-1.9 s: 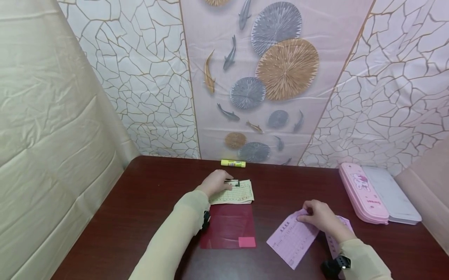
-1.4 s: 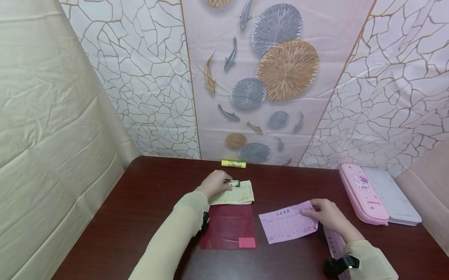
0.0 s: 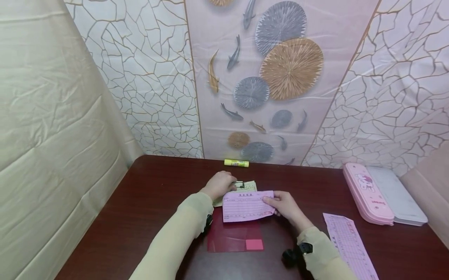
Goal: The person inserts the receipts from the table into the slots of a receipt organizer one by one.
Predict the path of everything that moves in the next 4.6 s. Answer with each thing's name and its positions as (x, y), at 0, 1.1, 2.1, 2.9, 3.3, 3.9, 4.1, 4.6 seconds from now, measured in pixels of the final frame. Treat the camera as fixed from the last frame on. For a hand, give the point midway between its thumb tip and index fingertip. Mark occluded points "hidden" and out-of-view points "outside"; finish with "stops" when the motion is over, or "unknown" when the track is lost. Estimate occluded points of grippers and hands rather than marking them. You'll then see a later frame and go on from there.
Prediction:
pink paper receipt: (248, 206) (236, 200) (233, 200) (235, 195) stops
right hand: (267, 197) (253, 194) (248, 193) (247, 192) (247, 191) (256, 193) (259, 192) (279, 194)

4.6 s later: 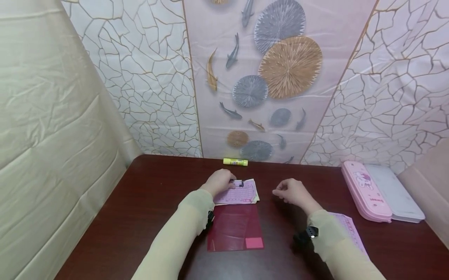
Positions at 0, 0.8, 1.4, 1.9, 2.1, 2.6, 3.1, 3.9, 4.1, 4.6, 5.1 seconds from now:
pink paper receipt: (351, 233) (351, 233) (351, 233) (346, 243) (343, 244) (315, 225) (302, 213) (278, 201) (271, 200) (248, 199) (235, 198)
right hand: (279, 192) (326, 205) (337, 213) (337, 214) (337, 215) (334, 214) (325, 205) (302, 197) (295, 197) (272, 197) (259, 196)

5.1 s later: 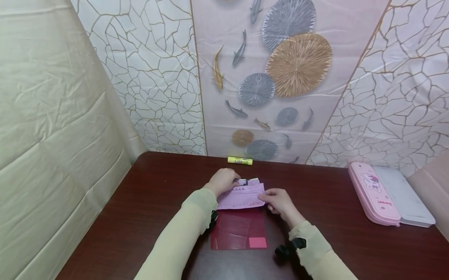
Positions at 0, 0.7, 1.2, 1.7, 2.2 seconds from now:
right hand: (263, 195) (254, 196) (253, 194) stops

